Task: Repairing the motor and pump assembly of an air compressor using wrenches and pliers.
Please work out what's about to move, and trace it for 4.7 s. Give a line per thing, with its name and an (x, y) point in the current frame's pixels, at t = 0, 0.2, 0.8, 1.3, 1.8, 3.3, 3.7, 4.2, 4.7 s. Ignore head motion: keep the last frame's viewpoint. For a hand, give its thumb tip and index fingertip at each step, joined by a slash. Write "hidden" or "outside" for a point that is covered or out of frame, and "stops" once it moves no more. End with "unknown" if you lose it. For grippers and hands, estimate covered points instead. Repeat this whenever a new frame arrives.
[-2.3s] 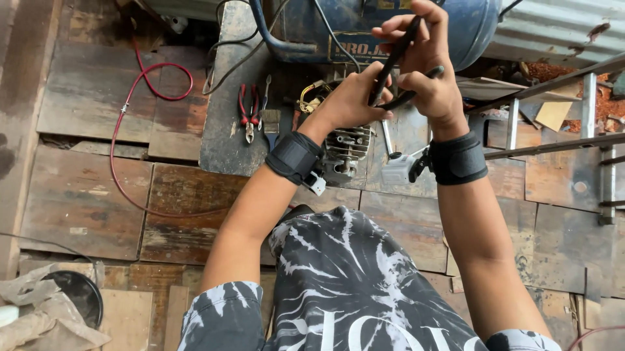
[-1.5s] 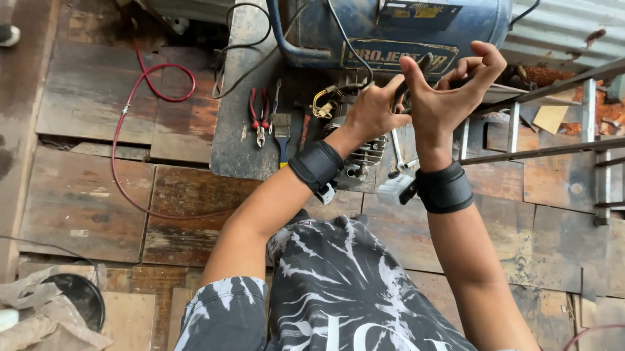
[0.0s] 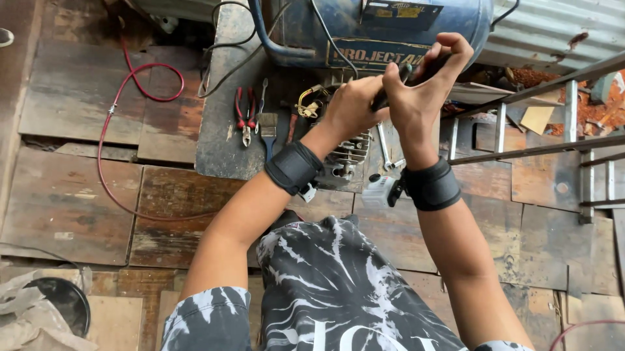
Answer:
black-handled pliers: (398, 83) (393, 86) (395, 83) (398, 85) (384, 94) (403, 73) (390, 89) (392, 91) (423, 143)
left hand: (395, 106)/(385, 78) (388, 127)/(395, 72) (400, 100)/(383, 66) (400, 109)/(398, 75) (399, 114)/(393, 78) (402, 100)/(389, 86) (395, 119)/(405, 59) (393, 115)/(396, 81) (409, 124)/(437, 114)
right hand: (393, 65)/(441, 43) (389, 81)/(419, 48) (381, 65)/(432, 33) (400, 86)/(415, 52) (400, 69)/(409, 28) (378, 54)/(482, 34) (394, 76)/(413, 50) (398, 73)/(412, 65) (439, 124)/(424, 134)

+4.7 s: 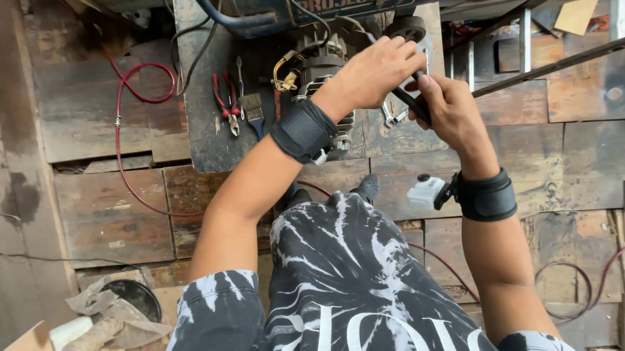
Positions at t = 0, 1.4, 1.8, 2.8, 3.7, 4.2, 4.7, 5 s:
black-handled pliers: (408, 98) (389, 130) stops
left hand: (387, 80)/(417, 62) (351, 120)/(334, 76) (348, 123)/(331, 80) (357, 126)/(337, 79) stops
right hand: (419, 76)/(405, 88) (369, 89)/(378, 87) (351, 88)/(361, 86) (357, 90)/(369, 86) (361, 86)/(376, 86) (356, 85)/(368, 86) stops

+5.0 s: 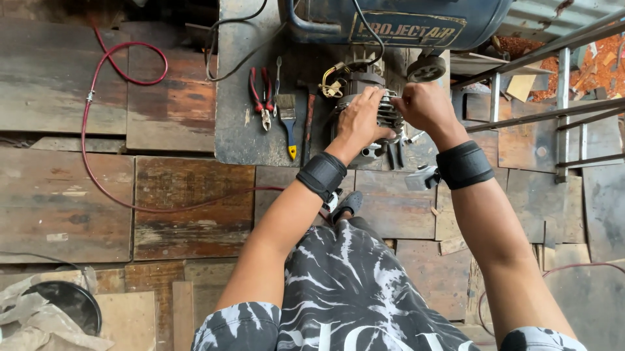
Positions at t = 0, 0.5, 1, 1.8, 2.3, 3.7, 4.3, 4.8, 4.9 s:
long silver bolt: hidden hidden hidden (445, 92) (461, 92) hidden hidden hidden hidden
left hand: (392, 136)/(384, 89) (394, 133)/(385, 85) (395, 134)/(385, 86) (405, 135)/(402, 103) (470, 92)/(468, 75) (248, 108)/(247, 109) (354, 115)/(346, 105) (371, 113)/(361, 108) (370, 116)/(361, 110)
right hand: (394, 102)/(405, 102) (394, 97)/(410, 100) (398, 105)/(395, 95) (458, 95)/(459, 88) (466, 104)/(467, 96) (458, 101)/(459, 105) (368, 127)/(357, 104) (382, 122)/(374, 103) (383, 126)/(376, 107)

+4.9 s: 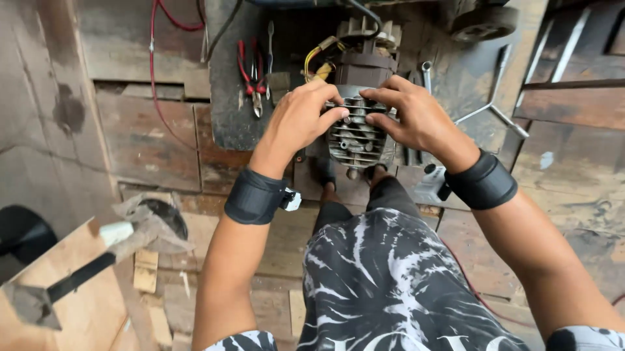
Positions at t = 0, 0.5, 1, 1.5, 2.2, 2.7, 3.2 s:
black-handled pliers: (412, 151) (412, 151) (412, 151) (412, 151) (412, 151) (412, 151) (423, 107)
motor and pump assembly with finned head: (361, 105) (361, 105) (361, 105) (352, 98) (387, 96) (373, 94) (377, 92)
left hand: (346, 112)/(337, 102) (348, 144)/(353, 66) (345, 145)/(341, 89) (372, 110)/(363, 79) (382, 90)/(372, 70) (358, 98)/(347, 77) (358, 106)/(348, 83)
right hand: (369, 122)/(363, 95) (359, 144)/(381, 91) (356, 152)/(378, 96) (365, 148)/(394, 89) (381, 148)/(411, 90) (459, 92)/(465, 82) (401, 124)/(414, 123)

